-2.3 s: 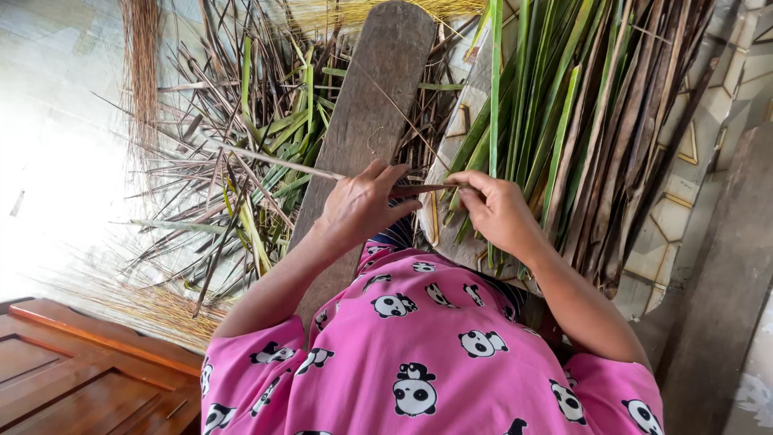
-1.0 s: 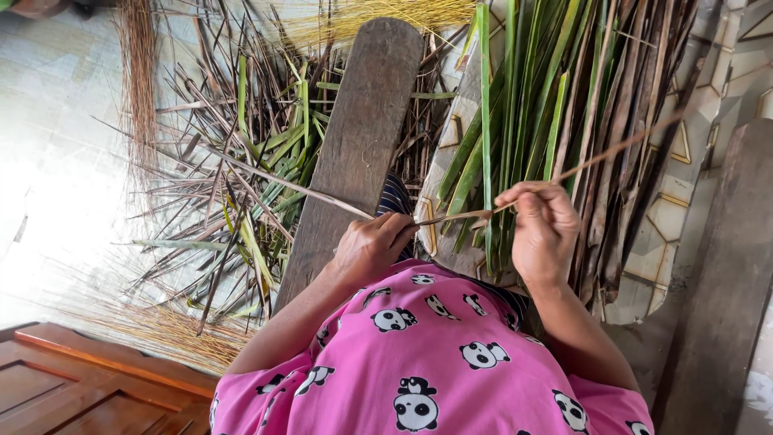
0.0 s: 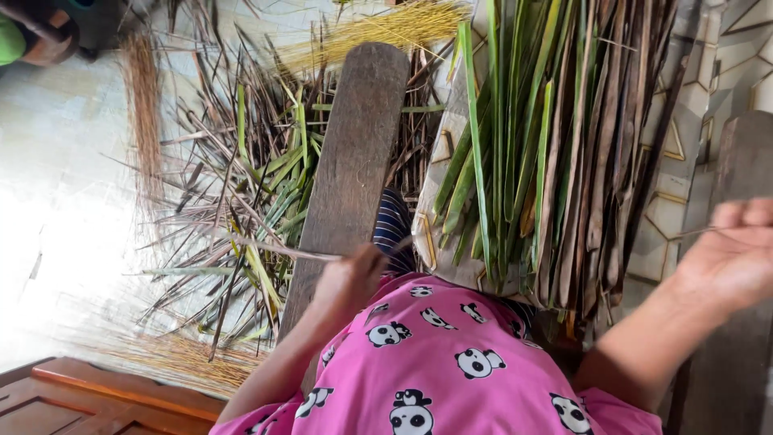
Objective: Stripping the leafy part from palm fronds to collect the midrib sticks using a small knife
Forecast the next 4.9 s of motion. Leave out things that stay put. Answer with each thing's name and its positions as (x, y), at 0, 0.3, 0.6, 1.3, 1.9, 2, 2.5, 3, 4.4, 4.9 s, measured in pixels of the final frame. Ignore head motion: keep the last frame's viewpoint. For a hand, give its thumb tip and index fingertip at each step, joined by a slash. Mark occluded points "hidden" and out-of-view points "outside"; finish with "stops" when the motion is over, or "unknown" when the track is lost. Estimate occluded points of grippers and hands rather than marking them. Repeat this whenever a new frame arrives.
small knife with dark wooden handle: (384, 254) (266, 172) (293, 223) (399, 251) (385, 240) (380, 238) (323, 207) (274, 179) hidden hidden
thin palm midrib stick: (688, 233) (714, 183) (586, 178) (377, 171) (358, 167) (355, 169) (356, 176) (370, 181) (451, 158) (406, 160)
dry brown palm leaf strip: (284, 250) (285, 136) hidden hidden hidden hidden hidden hidden hidden hidden
left hand: (383, 261)/(378, 267) (274, 179)/(267, 180) (285, 184)/(294, 171) (419, 221)/(428, 205) (399, 211)/(403, 200) (391, 207)/(395, 197) (327, 172)/(332, 160) (270, 144)/(273, 131) (268, 233)/(298, 219) (252, 243)/(263, 202)
right hand: outside (669, 208)/(661, 211) (562, 230)/(553, 227) (445, 214)/(444, 214) (431, 219)/(430, 217) (433, 222)/(432, 220) (461, 228)/(456, 228) (497, 237)/(494, 236) (587, 249)/(586, 235) (518, 236)/(511, 233)

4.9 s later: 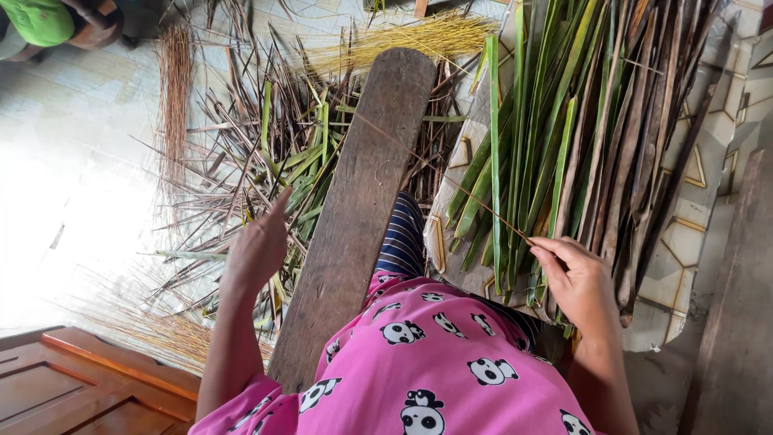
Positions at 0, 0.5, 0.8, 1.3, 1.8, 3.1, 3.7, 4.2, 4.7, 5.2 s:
small knife with dark wooden handle: hidden (379, 238) (382, 242) (371, 244) (334, 220) (217, 175) hidden hidden (325, 222) (403, 239)
thin palm midrib stick: (429, 166) (361, 157) (356, 164) (380, 201) (362, 188) (494, 225) (475, 178) (445, 176) (418, 134) (366, 152)
left hand: (273, 231)/(287, 193) (389, 206)/(398, 185) (392, 208)/(398, 193) (379, 208)/(384, 195) (334, 183)/(338, 171) (207, 145)/(204, 134) (249, 210)/(256, 216) (265, 207)/(275, 213) (334, 188)/(345, 179) (419, 203)/(427, 188)
right hand: (533, 249)/(526, 246) (430, 206)/(422, 201) (413, 207)/(416, 202) (409, 216)/(410, 215) (419, 229)/(419, 227) (684, 289)/(688, 282) (634, 283)/(628, 272) (580, 267)/(578, 256) (524, 211)/(521, 207) (451, 203)/(449, 199)

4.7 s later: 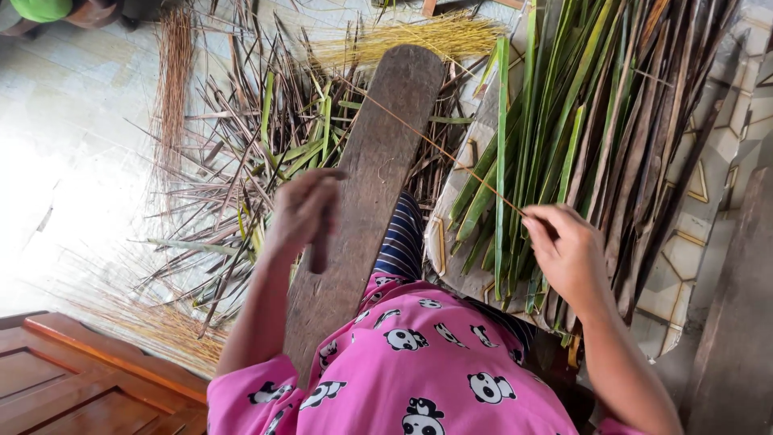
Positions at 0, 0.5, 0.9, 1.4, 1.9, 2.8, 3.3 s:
small knife with dark wooden handle: (324, 220) (402, 242) (398, 236) (355, 207) (317, 195) (237, 195) (381, 229)
thin palm midrib stick: (423, 137) (369, 151) (378, 152) (383, 170) (417, 191) (508, 168) (369, 151)
left hand: (335, 186)/(347, 178) (421, 206)/(429, 191) (416, 197)/(421, 186) (364, 171)/(369, 161) (320, 155)/(321, 143) (228, 157)/(236, 141) (388, 197)/(400, 181)
right hand: (526, 220)/(522, 216) (453, 208)/(450, 204) (458, 214)/(456, 211) (492, 234)/(486, 237) (548, 261)/(544, 250) (661, 287)/(663, 275) (447, 193)/(440, 190)

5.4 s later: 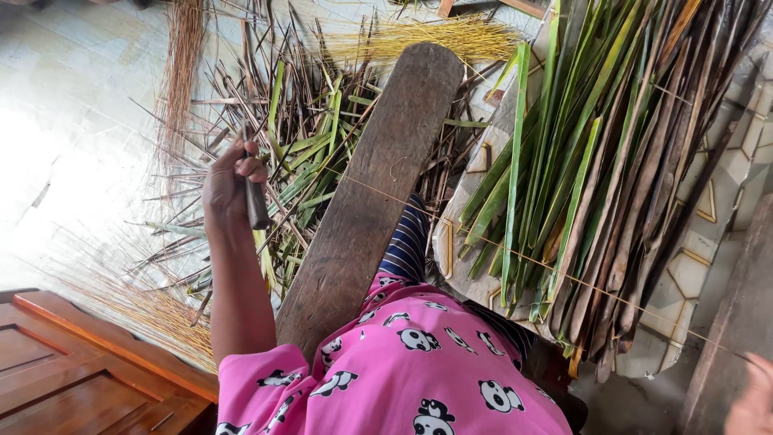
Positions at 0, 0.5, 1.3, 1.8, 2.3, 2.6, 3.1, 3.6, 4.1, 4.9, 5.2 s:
small knife with dark wooden handle: (251, 179) hidden hidden hidden (400, 233) (424, 226) (375, 213) (361, 210) (412, 246) stops
thin palm midrib stick: hidden hidden (696, 352) (685, 355) (619, 323) (607, 312) (575, 304) (558, 296) (542, 281) (530, 286) (517, 283)
left hand: (243, 146)/(244, 135) (277, 174)/(269, 190) (283, 201)/(282, 203) (292, 179)/(289, 205) (432, 215)/(429, 204) (458, 205)/(459, 203) (406, 187)/(400, 195) (377, 165)/(385, 170) (430, 218)/(441, 213) (437, 218)/(446, 210) (437, 214)/(444, 206)

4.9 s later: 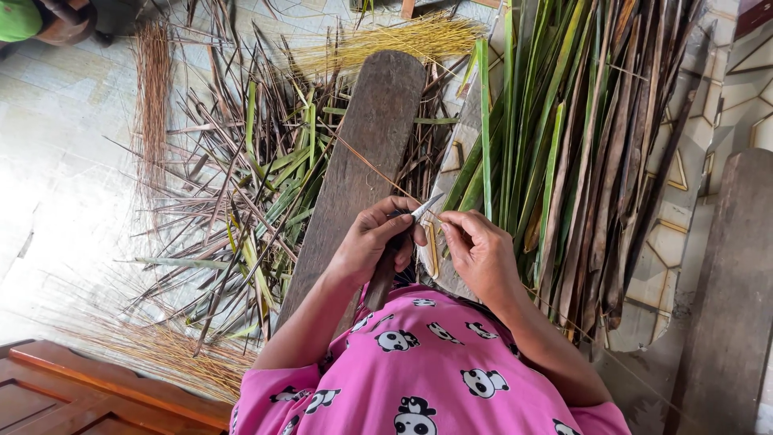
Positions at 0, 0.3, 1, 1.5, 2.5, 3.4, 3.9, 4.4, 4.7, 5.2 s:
small knife with dark wooden handle: (394, 247) (392, 247) (377, 224) (364, 219) (323, 190) (367, 221) (331, 199) (324, 191) (270, 172) (387, 231)
thin palm midrib stick: (507, 272) (495, 270) (475, 249) (469, 249) (481, 264) (470, 249) (480, 267) (482, 271) (502, 261) (488, 254)
left hand: (410, 216)/(418, 208) (409, 213)/(416, 203) (391, 195)/(398, 181) (376, 188)/(381, 175) (330, 155)/(331, 147) (380, 190)/(386, 177) (341, 163)/(344, 152) (332, 154)/(333, 138) (270, 146)/(268, 128) (403, 198)/(411, 183)
right hand: (444, 221)/(439, 217) (441, 222)/(438, 216) (435, 216)/(430, 210) (434, 222)/(427, 217) (438, 238)/(430, 234) (425, 210)/(419, 209) (434, 229)/(426, 228) (432, 233)/(423, 232) (463, 229)/(453, 226) (442, 211)/(438, 204)

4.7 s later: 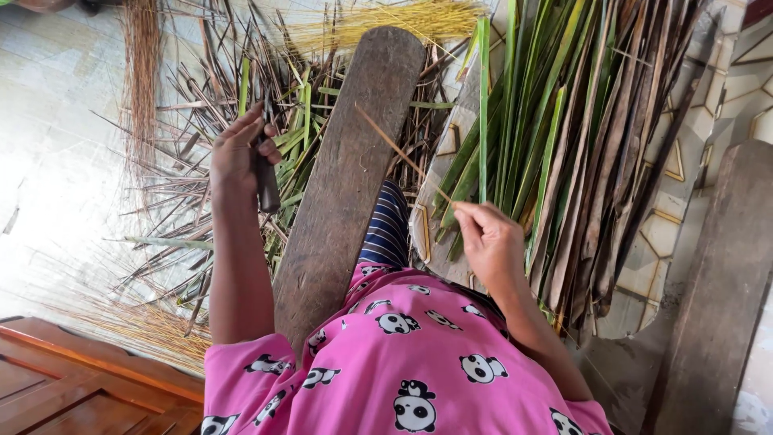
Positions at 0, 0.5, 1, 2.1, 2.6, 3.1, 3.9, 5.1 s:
small knife with dark wooden handle: (263, 151) (381, 214) (336, 178) (339, 211) (104, 257) hidden hidden hidden
thin palm midrib stick: (498, 248) (484, 240) (485, 250) (501, 246) hidden hidden hidden hidden
dry brown palm leaflet: hidden hidden hidden hidden hidden hidden (638, 178) (639, 144)
left hand: (263, 123)/(262, 104) (399, 181)/(408, 166) (343, 137)/(349, 125) (396, 203)/(386, 195) (110, 249)/(114, 257) (145, 341)/(124, 370) (287, 101)/(294, 85) (373, 79)/(379, 68)
right hand: (459, 215)/(449, 211) (439, 195)/(435, 188) (441, 213)/(436, 209) (455, 226)/(455, 221) (669, 225)/(671, 223) unknown

